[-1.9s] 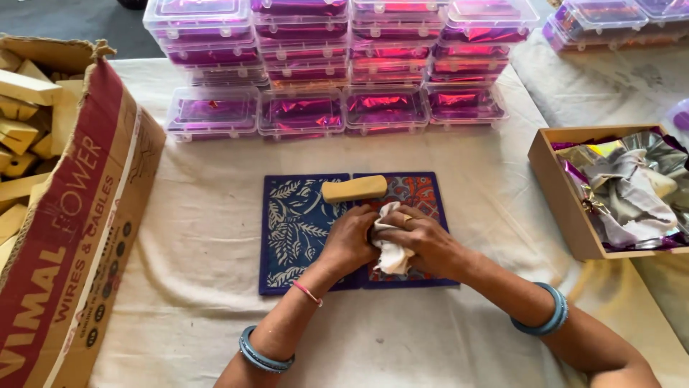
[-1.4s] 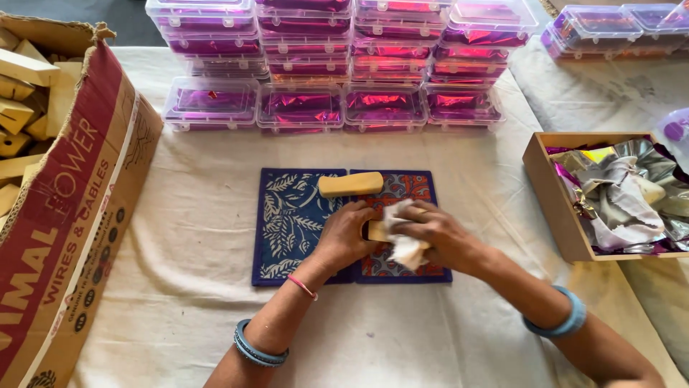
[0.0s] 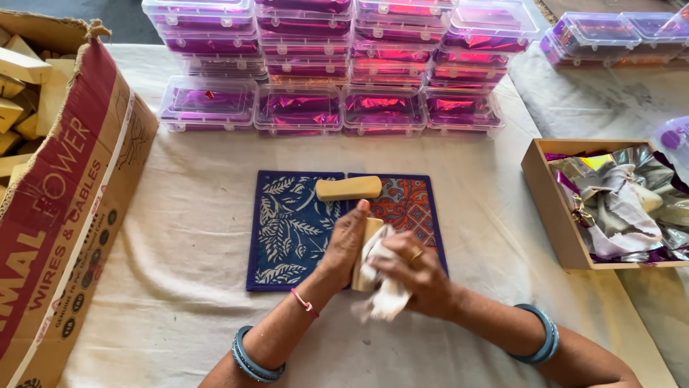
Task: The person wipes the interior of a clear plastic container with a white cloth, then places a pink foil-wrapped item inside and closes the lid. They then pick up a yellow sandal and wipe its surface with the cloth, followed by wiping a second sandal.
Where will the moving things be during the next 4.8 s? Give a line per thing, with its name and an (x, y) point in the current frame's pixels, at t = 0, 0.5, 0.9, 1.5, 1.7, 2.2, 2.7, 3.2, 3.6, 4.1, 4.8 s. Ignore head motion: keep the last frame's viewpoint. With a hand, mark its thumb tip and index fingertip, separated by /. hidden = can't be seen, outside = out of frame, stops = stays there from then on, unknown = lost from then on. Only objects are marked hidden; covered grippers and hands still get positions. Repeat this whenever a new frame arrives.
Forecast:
white cloth: (384, 280) (402, 243) (388, 258) (386, 268) (387, 265) (381, 282) (394, 255) (420, 234) (415, 231) (389, 261) (399, 242)
yellow sandalwood block with slit: (368, 253) (371, 213) (382, 218) (374, 221) (378, 222) (382, 224) (387, 225) (380, 238) (382, 244) (368, 232) (373, 241)
left hand: (361, 205)/(376, 223) (363, 210)/(383, 207) (369, 214)/(388, 212) (359, 205)/(389, 206) (360, 209)/(383, 194) (360, 209)/(385, 192) (361, 214)/(388, 193) (380, 220)/(397, 228) (392, 234)/(399, 227) (365, 208)/(383, 208) (375, 212)/(390, 215)
right hand: (372, 299)/(371, 261) (391, 250)/(397, 218) (383, 268)/(380, 236) (376, 278)/(375, 242) (377, 275)/(374, 244) (372, 285)/(368, 258) (382, 267)/(384, 234) (398, 248)/(409, 208) (416, 232)/(412, 206) (379, 272)/(376, 232) (389, 248)/(393, 214)

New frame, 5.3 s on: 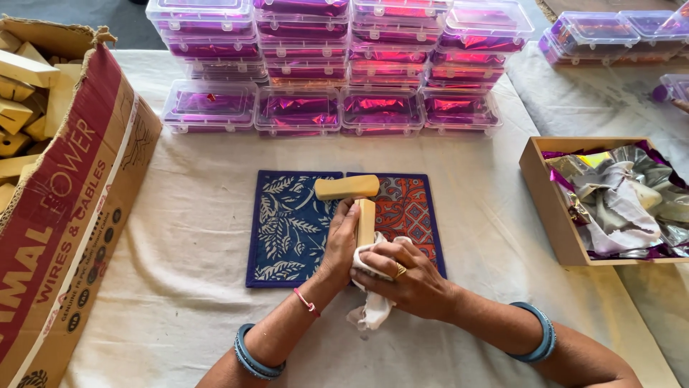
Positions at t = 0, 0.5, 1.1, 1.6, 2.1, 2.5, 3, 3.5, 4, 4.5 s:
white cloth: (374, 288) (395, 262) (402, 239) (385, 274) (410, 229) (395, 242) (399, 243) (391, 254) (406, 239) (380, 251)
yellow sandalwood block with slit: (366, 231) (369, 227) (364, 209) (364, 207) (386, 227) (377, 229) (380, 227) (369, 212) (387, 221) (361, 212)
left hand: (354, 205)/(363, 197) (359, 205)/(354, 197) (356, 204)/(347, 192) (359, 208)/(340, 186) (390, 238)/(379, 192) (383, 240)/(383, 192) (386, 242)/(383, 196) (379, 225)/(367, 189) (395, 242)/(386, 191) (373, 219)/(349, 185)
right hand: (371, 290)/(354, 277) (378, 277)/(387, 241) (396, 238)/(401, 205) (375, 282)/(377, 247) (404, 237)/(401, 204) (388, 260)/(382, 226) (391, 260)/(392, 232) (386, 259)/(391, 229) (396, 231)/(397, 203) (386, 258)/(382, 219)

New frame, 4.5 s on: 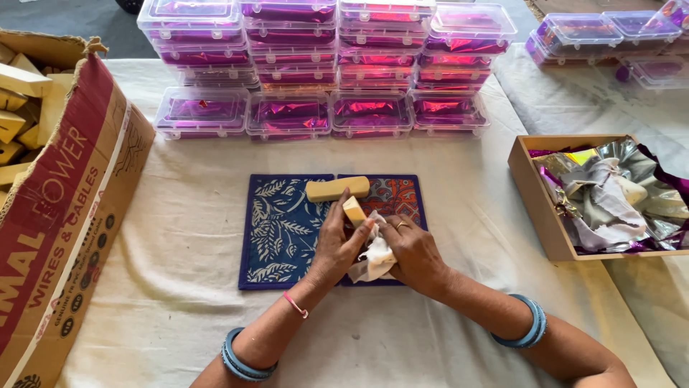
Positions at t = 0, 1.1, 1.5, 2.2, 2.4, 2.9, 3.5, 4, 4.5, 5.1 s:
white cloth: (376, 252) (366, 283) (390, 247) (395, 245) (375, 276) (385, 253) (368, 287) (370, 277) (380, 252) (380, 249)
yellow sandalwood block with slit: (356, 214) (360, 233) (364, 255) (356, 232) (354, 233) (362, 244) (355, 239) (361, 237) (358, 245) (358, 251)
left hand: (368, 220)/(345, 188) (348, 206)/(367, 207) (385, 236)/(390, 217) (352, 203)/(373, 212) (347, 204)/(369, 199) (364, 214)/(383, 224) (342, 206)/(358, 207) (352, 211)/(361, 208) (354, 211)/(369, 203) (352, 211)/(374, 199)
right hand: (382, 259)/(377, 221) (362, 303)/(345, 275) (377, 262)/(377, 212) (380, 253)/(385, 217) (365, 291)/(359, 260) (375, 259)/(377, 225) (363, 305)/(347, 289) (364, 291)/(362, 266) (373, 252)/(370, 217) (370, 259)/(369, 217)

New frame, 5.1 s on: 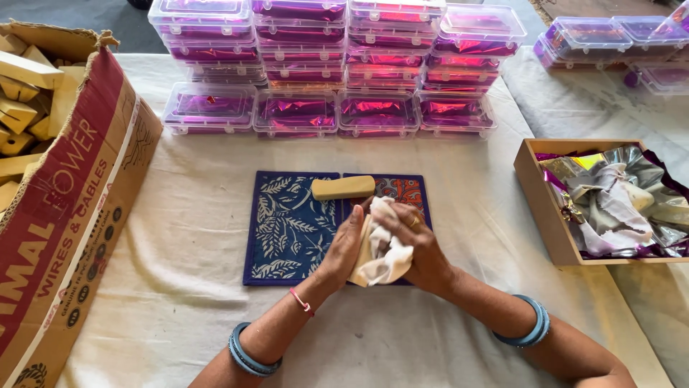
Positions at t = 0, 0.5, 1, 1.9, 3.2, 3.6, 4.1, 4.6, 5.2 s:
white cloth: (384, 248) (400, 241) (409, 237) (378, 263) (384, 252) (372, 272) (372, 287) (375, 270) (371, 267)
yellow sandalwood block with slit: (362, 249) (372, 265) (364, 240) (365, 227) (364, 238) (363, 230) (362, 233) (360, 246) (357, 240)
left hand: (356, 209)/(379, 198) (376, 222)/(372, 193) (366, 210)/(375, 194) (360, 210)/(375, 205) (357, 204)/(380, 207) (354, 205)/(376, 205) (353, 204)/(372, 204) (355, 207)/(377, 214) (336, 200)/(369, 197)
right hand: (374, 257)/(374, 215) (389, 244)/(389, 218) (400, 236)/(402, 208) (367, 281)/(362, 253) (375, 271)/(372, 230) (367, 292)/(351, 262) (368, 304)/(353, 283) (369, 297)/(361, 257) (364, 292)/(355, 252)

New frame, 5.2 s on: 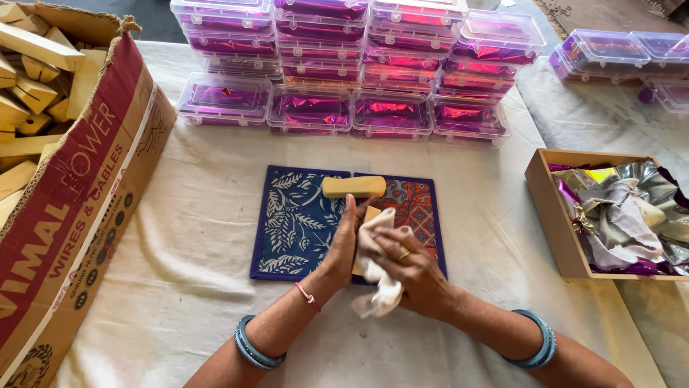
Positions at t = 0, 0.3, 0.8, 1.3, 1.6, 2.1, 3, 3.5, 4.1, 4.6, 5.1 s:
white cloth: (380, 266) (380, 298) (388, 259) (380, 283) (376, 292) (394, 262) (393, 256) (412, 256) (401, 244) stops
yellow sandalwood block with slit: (366, 239) (359, 239) (365, 258) (359, 246) (362, 242) (370, 227) (382, 219) (389, 221) (385, 219) (382, 228) (379, 211)
left hand: (348, 198)/(380, 198) (357, 205)/(371, 200) (362, 208)/(381, 199) (344, 201)/(366, 195) (347, 200)/(370, 198) (357, 204)/(368, 213) (366, 208)/(397, 219) (386, 220)/(396, 212) (387, 244)/(386, 197) (394, 250)/(386, 197) (387, 224)/(384, 211)
right hand: (372, 291)/(365, 251) (372, 316)/(365, 291) (378, 268)/(381, 220) (370, 304)/(364, 268) (373, 311)/(352, 295) (384, 270)/(391, 238) (381, 279)/(376, 240) (392, 269)/(403, 236) (394, 257)/(391, 225) (388, 268)/(383, 235) (396, 255)/(394, 209)

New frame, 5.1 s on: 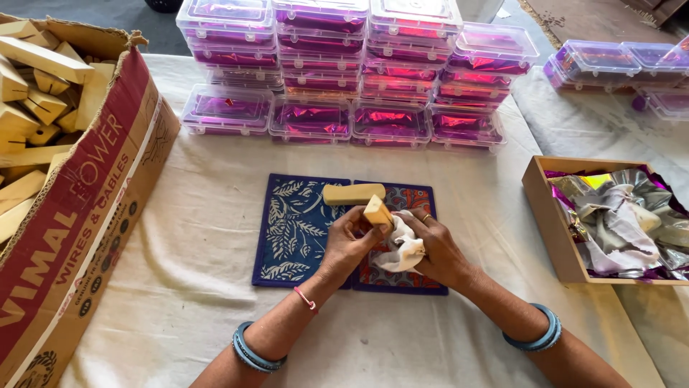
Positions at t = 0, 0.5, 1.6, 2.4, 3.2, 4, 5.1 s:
white cloth: (402, 246) (397, 270) (380, 287) (382, 289) (378, 288) (389, 267) (390, 257)
yellow sandalwood block with slit: (378, 214) (371, 230) (372, 238) (376, 238) (369, 233) (376, 240) (367, 240)
left hand: (387, 228)/(383, 215) (365, 209)/(380, 206) (362, 211)/(381, 214) (371, 215)/(382, 215) (363, 210)/(377, 213) (361, 209)/(386, 215) (366, 212)/(384, 216)
right hand: (395, 258)/(393, 212) (386, 280)/(387, 239) (371, 308)/(357, 280) (373, 311)/(359, 286) (370, 310)/(356, 277) (373, 284)/(367, 253) (378, 270)/(381, 229)

